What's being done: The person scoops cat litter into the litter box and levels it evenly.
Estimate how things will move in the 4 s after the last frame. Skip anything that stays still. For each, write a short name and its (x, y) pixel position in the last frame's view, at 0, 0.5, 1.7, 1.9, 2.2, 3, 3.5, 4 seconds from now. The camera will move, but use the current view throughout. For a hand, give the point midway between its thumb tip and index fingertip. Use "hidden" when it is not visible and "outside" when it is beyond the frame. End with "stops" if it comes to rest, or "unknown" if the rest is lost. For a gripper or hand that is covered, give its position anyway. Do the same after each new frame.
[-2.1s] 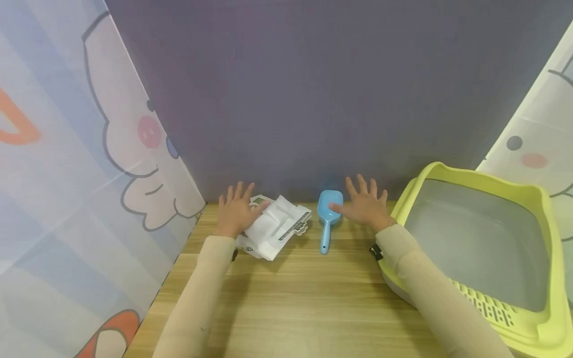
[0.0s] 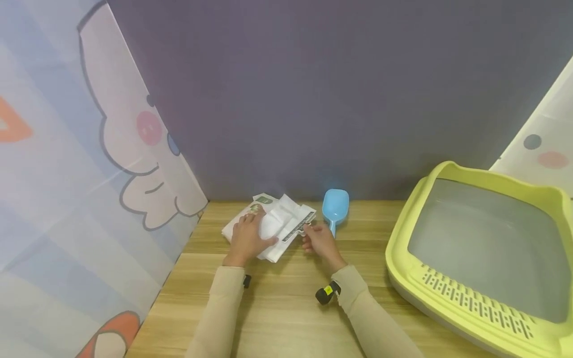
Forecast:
metal bulldog clip: (300, 227) (300, 228) (302, 229) (302, 230) (304, 231) (313, 234) (315, 238) (319, 240)
right hand: (306, 231) (303, 237) (305, 237) (306, 237) (310, 237) (317, 238) (319, 242) (324, 240)

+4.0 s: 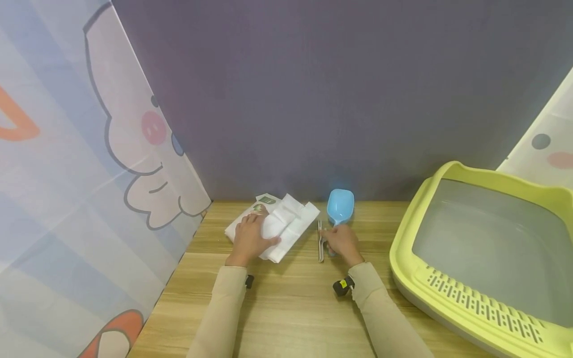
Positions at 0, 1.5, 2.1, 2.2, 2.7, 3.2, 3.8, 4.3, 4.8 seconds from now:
blue plastic scoop: (340, 210) (335, 212) (335, 200) (335, 198) (335, 192) (331, 188) (332, 192) (335, 201) (339, 214)
left hand: (271, 229) (271, 227) (276, 222) (281, 223) (290, 225) (291, 238) (302, 240) (300, 238) (298, 244)
right hand: (327, 240) (343, 234) (344, 224) (344, 222) (344, 216) (344, 212) (347, 212) (354, 214) (362, 222)

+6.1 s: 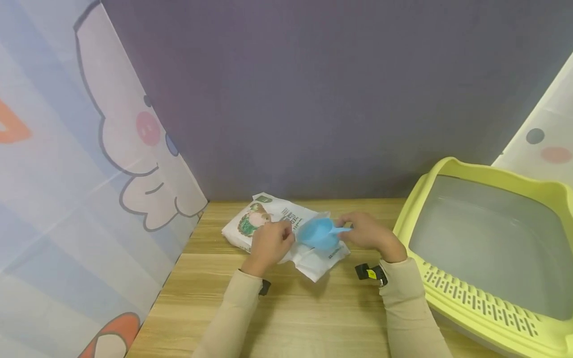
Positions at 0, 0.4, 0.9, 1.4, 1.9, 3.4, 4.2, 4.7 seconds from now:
blue plastic scoop: (321, 234) (317, 232) (317, 237) (315, 235) (318, 237) (310, 237) (307, 234) (306, 233)
right hand: (337, 235) (332, 233) (332, 239) (332, 235) (332, 236) (324, 240) (318, 240) (316, 238)

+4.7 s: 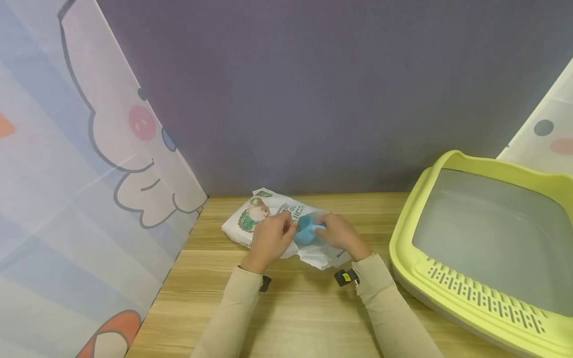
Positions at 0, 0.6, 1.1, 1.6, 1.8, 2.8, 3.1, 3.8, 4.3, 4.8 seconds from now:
blue plastic scoop: (307, 230) (306, 229) (307, 229) (307, 229) (307, 228) (309, 229) (309, 229) (310, 230) (315, 230) (324, 229)
scoopful of beige litter pellets: hidden hidden hidden hidden (301, 226) (303, 228) (303, 228) (304, 229) (309, 230) (318, 229)
right hand: (318, 235) (316, 234) (318, 233) (322, 234) (325, 235) (328, 241) (328, 241) (329, 238) (337, 235) (352, 236)

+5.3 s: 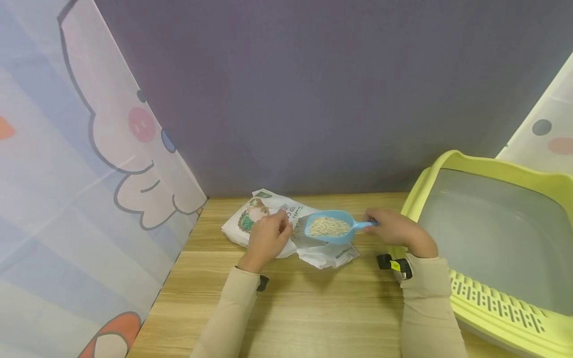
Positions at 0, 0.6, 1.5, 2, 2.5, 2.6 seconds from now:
blue plastic scoop: (334, 227) (346, 222) (352, 201) (369, 190) (414, 175) (424, 173)
scoopful of beige litter pellets: (329, 227) (340, 221) (346, 198) (364, 187) (405, 171) (415, 168)
right hand: (367, 233) (383, 230) (382, 217) (397, 211) (447, 196) (459, 193)

